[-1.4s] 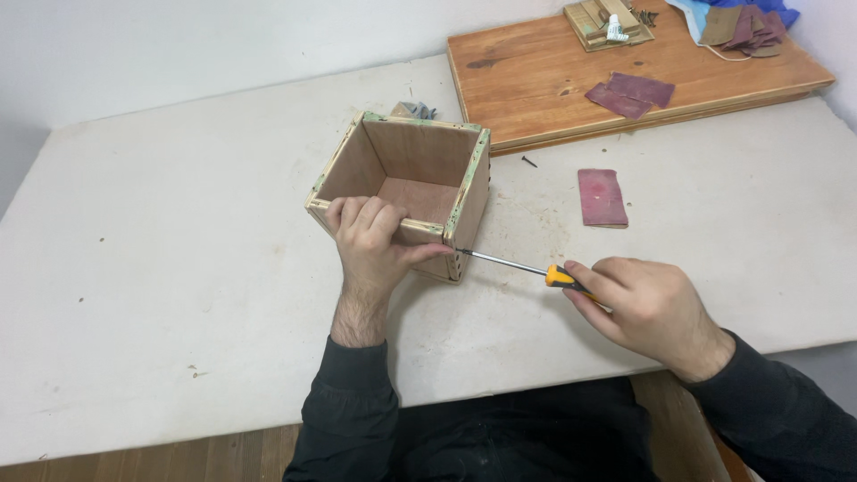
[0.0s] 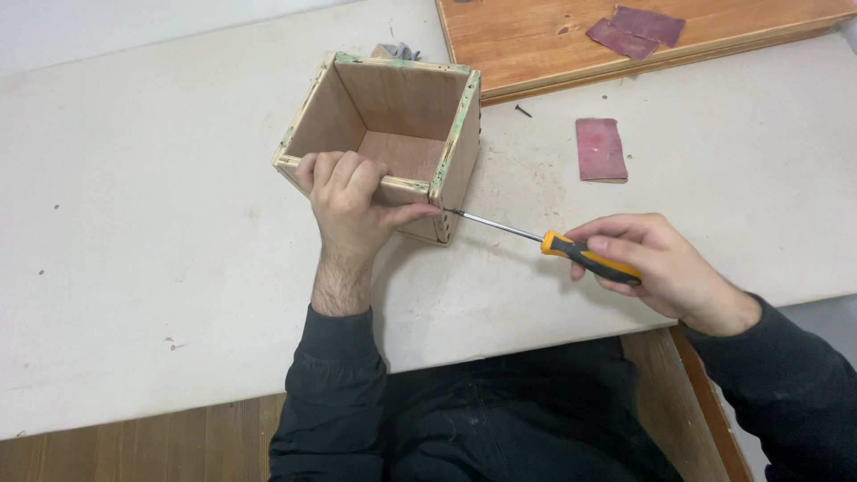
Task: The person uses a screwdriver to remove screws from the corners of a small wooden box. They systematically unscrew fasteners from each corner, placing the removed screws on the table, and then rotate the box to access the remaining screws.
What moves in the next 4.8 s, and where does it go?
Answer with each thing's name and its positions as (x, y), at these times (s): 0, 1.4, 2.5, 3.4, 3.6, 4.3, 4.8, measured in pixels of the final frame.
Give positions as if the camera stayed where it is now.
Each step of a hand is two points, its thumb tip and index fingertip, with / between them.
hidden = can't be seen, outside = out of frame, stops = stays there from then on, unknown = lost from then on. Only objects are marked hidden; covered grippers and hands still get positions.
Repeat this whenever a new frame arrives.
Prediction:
small open plywood box: (384, 145) (368, 141) stops
yellow and black screwdriver: (552, 242) (543, 205) (540, 212) (543, 208) stops
left hand: (443, 215)/(384, 184) (430, 206)/(369, 181) stops
right hand: (588, 243)/(559, 243) (596, 208)/(594, 179) (576, 241)/(569, 209) (562, 222)/(566, 199) (561, 223)/(571, 201) (552, 207)/(581, 209) (545, 217)/(584, 212)

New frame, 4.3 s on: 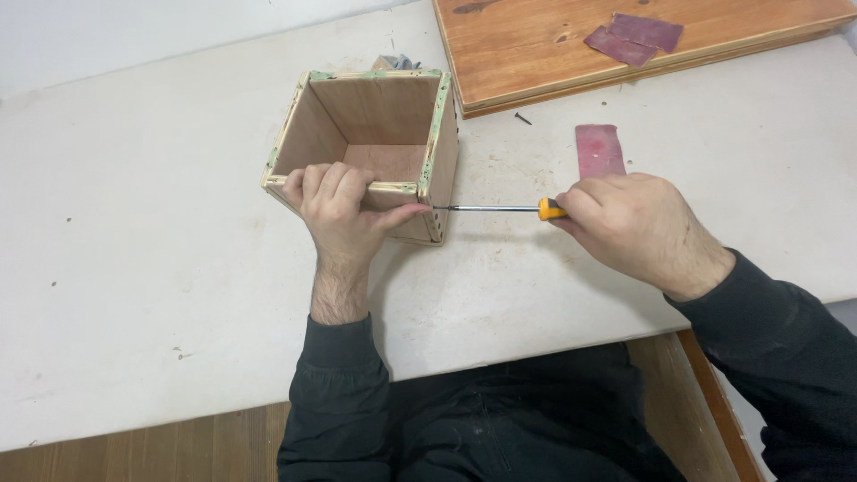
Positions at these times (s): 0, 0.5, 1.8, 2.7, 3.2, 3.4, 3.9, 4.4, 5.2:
yellow and black screwdriver: (548, 209) (541, 213) (546, 211) (543, 214) (544, 211) (548, 212) (528, 262) (508, 268) (508, 268)
right hand: (554, 214)/(582, 215) (547, 224)/(586, 218) (552, 222)/(566, 203) (548, 226)/(551, 194) (572, 200)/(564, 197) (569, 205)/(570, 200) (529, 274)/(530, 252) (509, 267)/(514, 231) (458, 214)/(460, 211)

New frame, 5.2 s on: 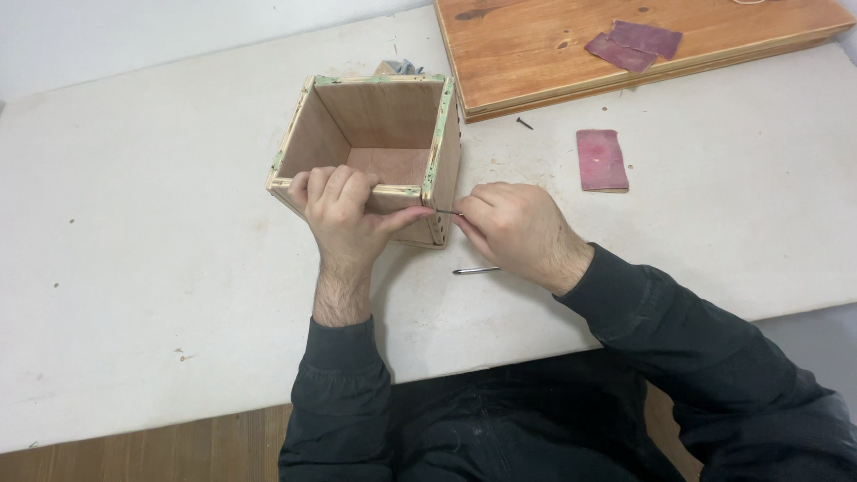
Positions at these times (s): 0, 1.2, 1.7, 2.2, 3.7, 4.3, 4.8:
yellow and black screwdriver: (493, 269) (493, 269) (536, 247) (524, 235) (519, 224) stops
black screw: (447, 212) (533, 126) stops
right hand: (459, 217)/(461, 214) (542, 230)/(547, 228) (564, 264)/(558, 246) (559, 237)/(548, 234) (563, 239)/(553, 207) (538, 257)/(566, 220) (561, 234)/(565, 215)

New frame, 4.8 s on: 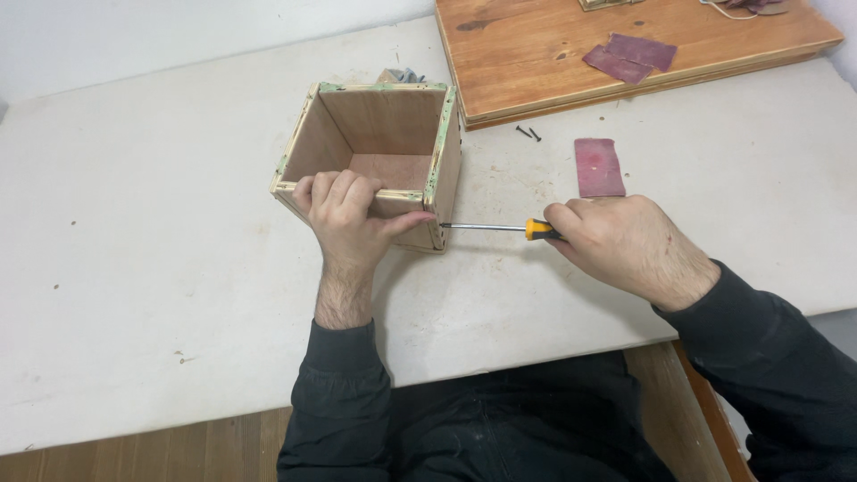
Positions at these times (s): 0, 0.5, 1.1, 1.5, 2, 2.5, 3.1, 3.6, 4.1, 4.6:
right hand: (561, 241)/(565, 222) (551, 244)/(555, 220) (535, 241)/(548, 224) (535, 248)/(544, 224) (533, 251)/(545, 232) (542, 247)/(550, 225) (548, 250)/(553, 224) (565, 245)/(565, 224) (554, 247)/(575, 233) (560, 249)/(574, 239)

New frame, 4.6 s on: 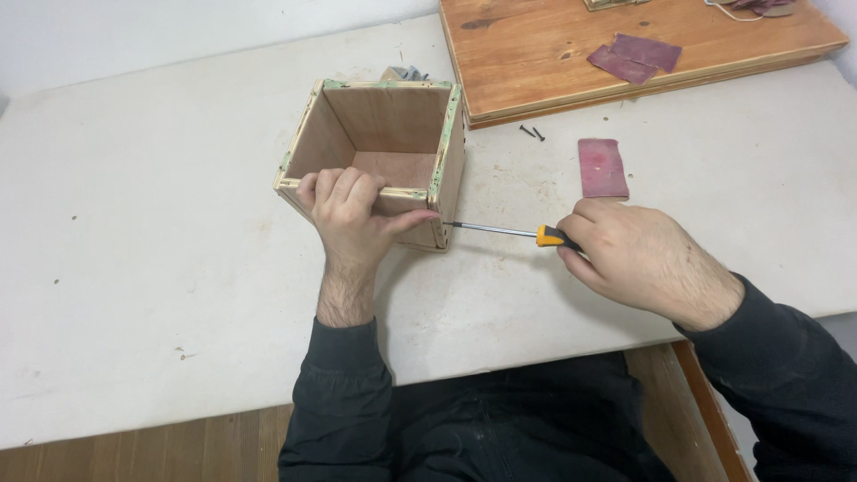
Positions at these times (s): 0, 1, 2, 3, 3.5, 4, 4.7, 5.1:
yellow and black screwdriver: (545, 236) (548, 236) (549, 238) (532, 283) stops
black screw: (450, 224) (451, 224) (451, 225) (452, 223) (452, 223) (469, 214) (541, 150) (541, 150)
right hand: (563, 250)/(577, 240) (557, 249)/(572, 232) (559, 254)/(559, 228) (532, 298)/(536, 277) (483, 250)/(486, 221) (480, 219)/(479, 216) (538, 176)/(546, 169) (559, 296)/(560, 273)

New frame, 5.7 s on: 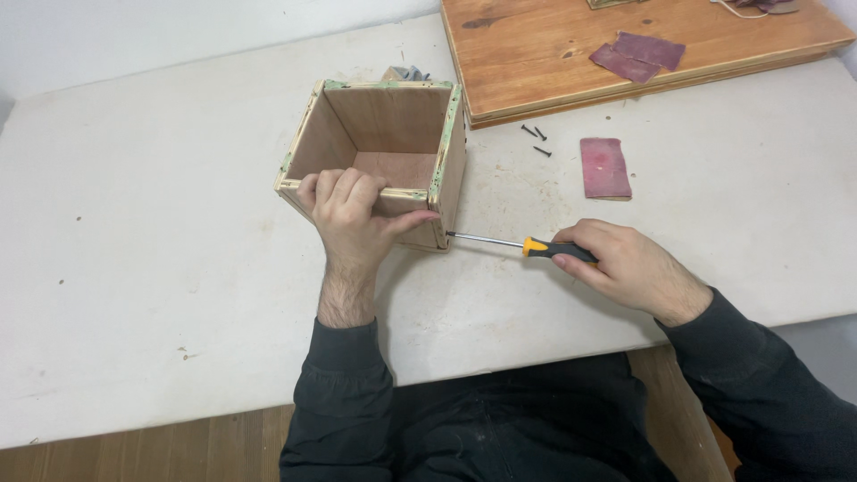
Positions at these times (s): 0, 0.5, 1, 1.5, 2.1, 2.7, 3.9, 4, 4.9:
small open plywood box: (379, 162) (378, 163) (379, 164) (378, 163) (378, 164) (370, 187) (392, 220) stops
yellow and black screwdriver: (532, 246) (530, 249) (531, 244) (530, 248) (529, 252) (544, 256) (559, 281) stops
left hand: (440, 217)/(387, 193) (440, 218)/(387, 192) (441, 217)/(388, 192) (440, 218)/(386, 193) (438, 218)/(386, 193) (441, 207)/(379, 181) (482, 166)/(415, 172) stops
right hand: (556, 257)/(555, 241) (547, 257)/(540, 251) (546, 251)/(545, 231) (547, 261)/(535, 250) (548, 251)/(545, 275) (561, 268)/(558, 247) (592, 282)/(562, 301) (591, 286)/(566, 302) (593, 293)/(559, 291)

